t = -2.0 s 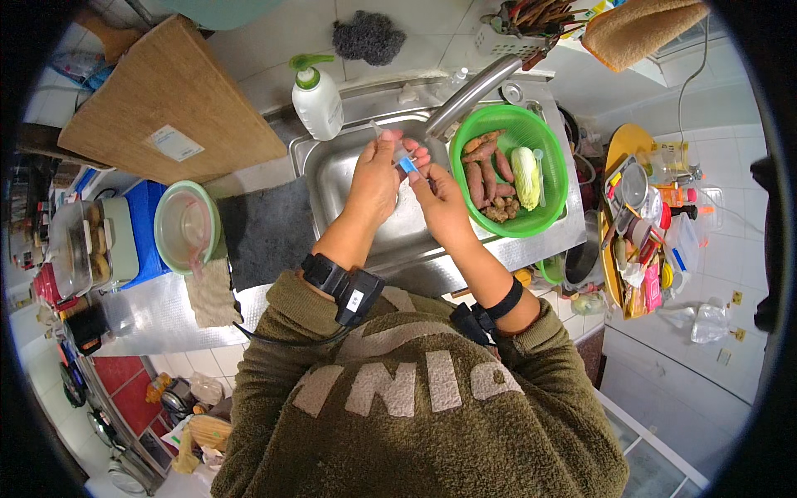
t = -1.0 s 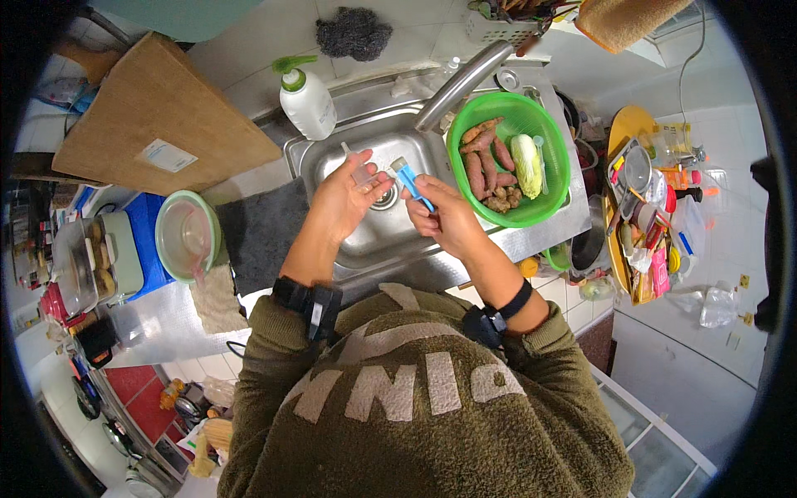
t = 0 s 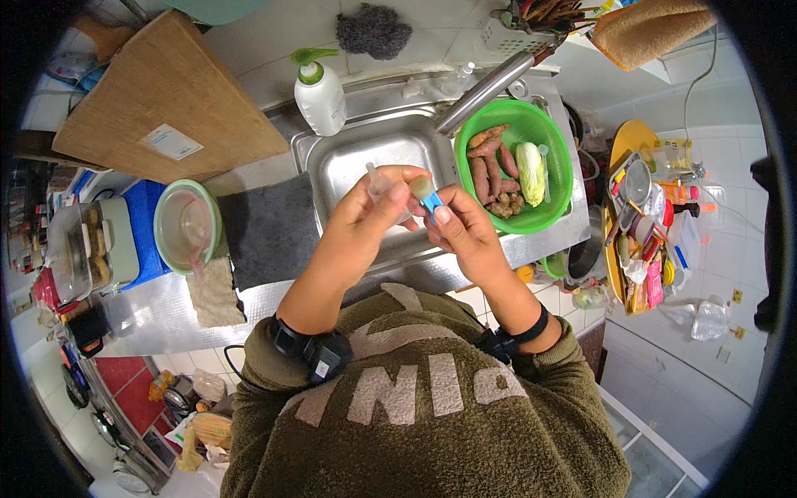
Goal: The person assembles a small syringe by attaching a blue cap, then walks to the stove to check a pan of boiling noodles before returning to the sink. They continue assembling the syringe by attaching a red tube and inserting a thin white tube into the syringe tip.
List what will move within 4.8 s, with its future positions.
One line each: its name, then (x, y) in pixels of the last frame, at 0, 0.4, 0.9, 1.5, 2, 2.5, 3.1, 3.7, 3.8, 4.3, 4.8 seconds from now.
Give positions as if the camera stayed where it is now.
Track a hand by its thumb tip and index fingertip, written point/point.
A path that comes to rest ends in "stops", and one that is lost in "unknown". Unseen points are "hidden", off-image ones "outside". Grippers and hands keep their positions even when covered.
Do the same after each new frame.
blue syringe plunger: (430, 200) (438, 201) (427, 197) (358, 116) (340, 118) (346, 93) (334, 92) (332, 97) (336, 100) (319, 131) (301, 213)
clear syringe barrel: (380, 186) (387, 212) (376, 201) (331, 142) (320, 106) hidden hidden hidden hidden hidden (287, 205)
left hand: (403, 190)/(418, 179) (373, 205)/(397, 200) (378, 188)/(389, 196) (310, 122)/(335, 121) (321, 85)/(335, 96) (357, 83)/(357, 78) (348, 80)/(347, 79) (345, 84)/(347, 84) (347, 87)/(351, 86) (330, 118)/(331, 99) (285, 202)/(293, 180)
right hand: (439, 212)/(427, 214) (448, 209)/(434, 215) (432, 205)/(424, 208) (359, 122)/(368, 119) (319, 56)/(320, 42) (313, 60)/(318, 57) (307, 63)/(328, 54) (307, 65)/(328, 55) (302, 64)/(326, 55) (328, 102)/(331, 81) (321, 233)/(316, 208)

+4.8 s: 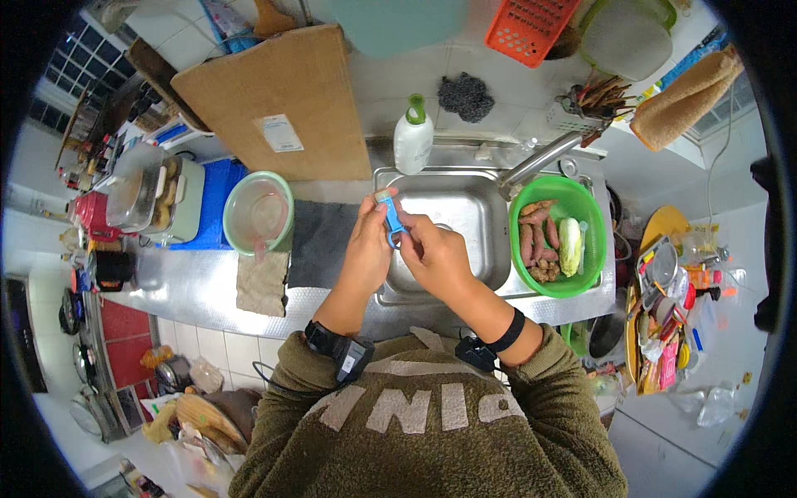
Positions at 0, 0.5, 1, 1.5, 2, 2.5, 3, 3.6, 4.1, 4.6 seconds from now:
blue syringe plunger: (391, 218) (333, 255) (236, 331) (181, 372) (143, 359) (121, 354) (103, 367) (89, 366) (78, 347) (78, 343)
clear syringe barrel: (381, 209) (321, 254) (229, 329) (171, 368) (139, 361) (121, 359) (105, 372) (93, 377) (82, 359) (80, 351)
left hand: (382, 206)/(390, 192) (337, 262)/(336, 243) (230, 327)/(239, 316) (169, 369)/(172, 357) (136, 357)/(135, 346) (114, 355)/(118, 348) (100, 367)/(103, 362) (90, 374)/(92, 368) (78, 353)/(81, 350) (78, 345)/(77, 342)
right hand: (403, 238)/(406, 216) (355, 277)/(347, 258) (251, 346)/(241, 334) (195, 383)/(186, 372) (158, 371)/(151, 361) (126, 360)/(128, 357) (101, 370)/(107, 370) (84, 354)/(89, 360) (74, 338)/(79, 342) (77, 344)/(81, 343)

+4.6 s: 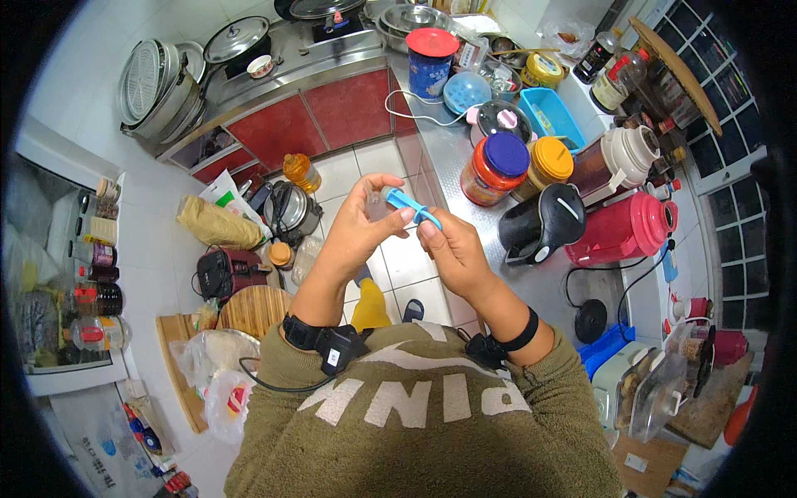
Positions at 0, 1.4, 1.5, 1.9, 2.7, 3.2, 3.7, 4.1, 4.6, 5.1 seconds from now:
blue syringe plunger: (408, 205) (286, 81) (285, 75) (308, 39) (285, 48) (272, 52) (271, 56) (281, 41) (274, 44) (283, 47)
clear syringe barrel: (376, 204) (273, 79) (278, 73) (296, 40) (284, 42) (271, 47) (270, 51) (275, 37) (273, 37) (282, 42)
dark wok lid with metal knob: (326, 6) (326, 6) (326, 6) (326, 6) (326, 6) (327, 3) outside outside outside outside
left hand: (405, 206)/(399, 183) (273, 68)/(284, 68) (274, 64)/(287, 65) (302, 34)/(306, 33) (279, 32)/(288, 36) (270, 40)/(277, 42) (267, 47)/(274, 46) (277, 33)/(283, 32) (269, 37)/(275, 33) (280, 39)/(285, 37)
right hand: (423, 226)/(422, 234) (291, 81)/(281, 98) (287, 77)/(283, 93) (321, 35)/(313, 45) (285, 39)/(289, 34) outside outside outside outside outside

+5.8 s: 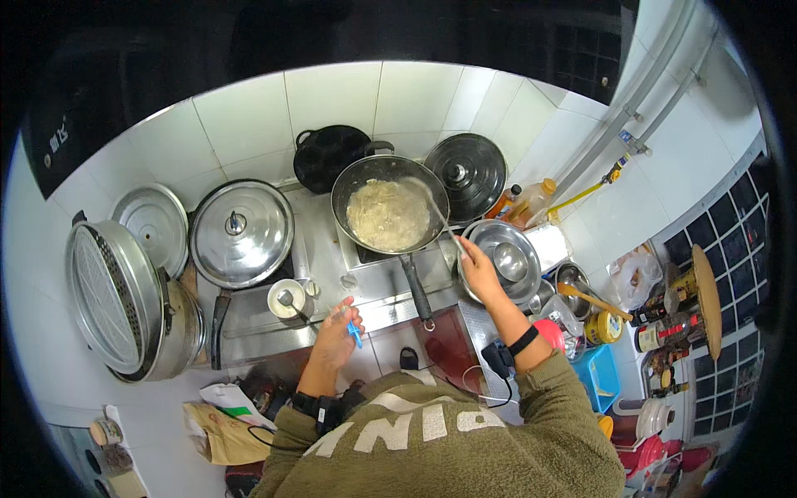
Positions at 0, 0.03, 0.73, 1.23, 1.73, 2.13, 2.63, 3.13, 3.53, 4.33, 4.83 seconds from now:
blue syringe plunger: (354, 331) (354, 331) (367, 307) (381, 317) (379, 331) (379, 331) (369, 331) stops
clear syringe barrel: (339, 315) (340, 315) (356, 295) (372, 307) (367, 318) (371, 319) (359, 316) stops
metal spatula with red handle: (448, 229) (450, 228) (456, 249) (443, 228) (434, 234) (450, 238) (428, 241) (405, 235) (463, 249) (418, 238) (430, 225)
left hand: (347, 309)/(352, 299) (348, 311)/(351, 298) (349, 288)/(363, 284) (365, 301)/(384, 289) (372, 313)/(376, 302) (375, 316)/(375, 303) (366, 316)/(366, 301) (371, 312)/(373, 298) stops
right hand: (460, 259)/(456, 242) (460, 253)/(458, 239) (490, 279)/(476, 259) (452, 249)/(451, 232) (467, 260)/(451, 242) (474, 263)/(463, 246) (451, 254)/(445, 244) (430, 258)/(418, 238) (499, 273)/(481, 259) (447, 259)/(436, 246) (446, 255)/(442, 235)

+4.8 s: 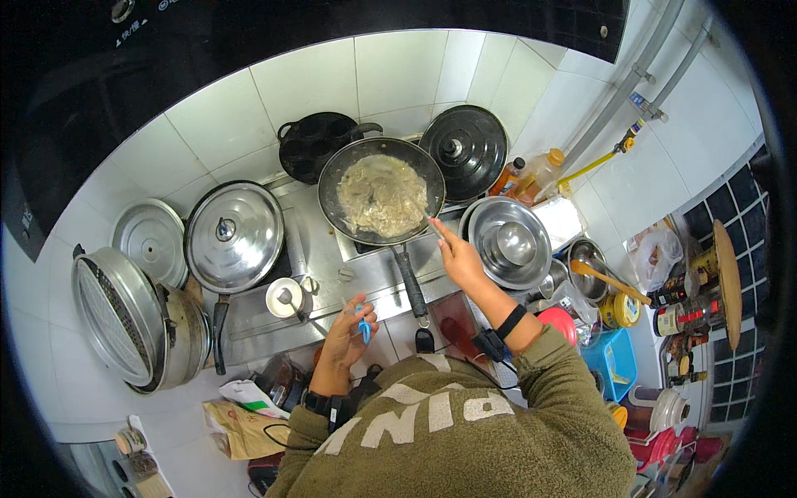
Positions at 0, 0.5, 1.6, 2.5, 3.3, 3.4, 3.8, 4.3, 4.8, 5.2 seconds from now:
blue syringe plunger: (364, 329) (362, 333) (365, 336) (364, 336) (350, 356) (351, 358) (347, 358) (337, 365) (351, 341) (352, 338)
clear syringe barrel: (352, 312) (352, 317) (356, 319) (354, 319) (342, 343) (343, 343) (336, 340) (325, 348) (344, 323) (345, 321)
dark wok lid with metal knob: (463, 152) (463, 152) (463, 152) (463, 152) (460, 143) (464, 128) (432, 137) (379, 189) stops
metal spatula with red handle: (422, 212) (400, 228) (420, 226) (426, 237) (429, 258) stops
left hand: (362, 312)/(362, 296) (359, 316)/(361, 300) (363, 320)/(365, 304) (361, 319)/(361, 305) (345, 345)/(341, 330) (347, 343)/(342, 328) (341, 344)/(340, 327) (330, 351)/(330, 334) (347, 323)/(347, 306) (350, 322)/(349, 306)
right hand: (442, 242)/(436, 221) (446, 252)/(423, 238) (434, 231)/(429, 222) (439, 267)/(437, 241) (446, 153)/(445, 153) (450, 141)/(450, 140) (427, 129)/(420, 123) (377, 175)/(371, 166) (434, 171)/(423, 146) (376, 233)/(380, 196)

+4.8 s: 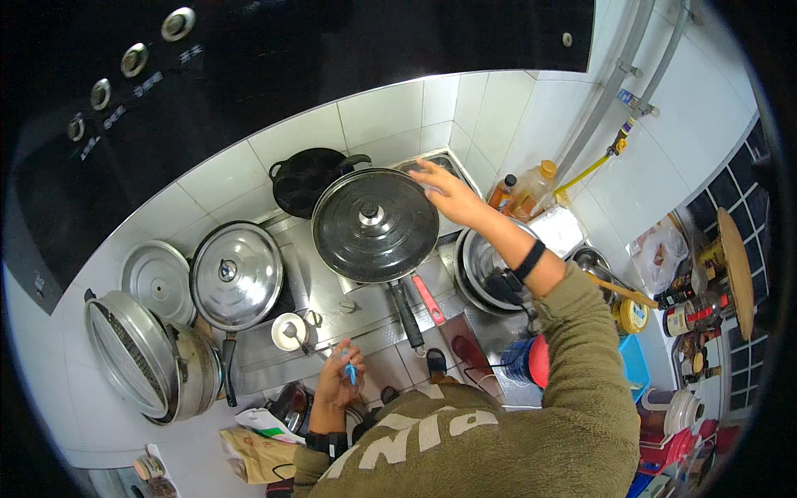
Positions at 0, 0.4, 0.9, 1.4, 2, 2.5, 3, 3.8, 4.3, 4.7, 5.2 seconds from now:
blue syringe plunger: (351, 372) (352, 370) (349, 375) (350, 367) (366, 370) (363, 390) (357, 421) (359, 412) (356, 409) (375, 421) (512, 481)
clear syringe barrel: (344, 356) (344, 354) (340, 359) (344, 353) (358, 357) (354, 376) (347, 409) (351, 399) (347, 392) (373, 407) (526, 467)
left hand: (346, 357)/(346, 340) (348, 355)/(347, 339) (343, 361)/(343, 345) (345, 352)/(345, 337) (359, 355)/(357, 340) (355, 376)/(358, 361) (350, 409)/(353, 397) (352, 400)/(357, 386) (352, 398)/(358, 381) (375, 411)/(382, 395) (524, 474)/(537, 459)
right hand: (420, 202)/(407, 178) (370, 267)/(370, 230) (368, 241)/(364, 212) (617, 148)/(612, 160) (623, 146)/(609, 145) (401, 262)/(399, 262) (359, 300)/(364, 299) (310, 310)/(303, 303) (258, 124)/(169, 48) (426, 263)/(412, 168) (617, 479)/(638, 465)

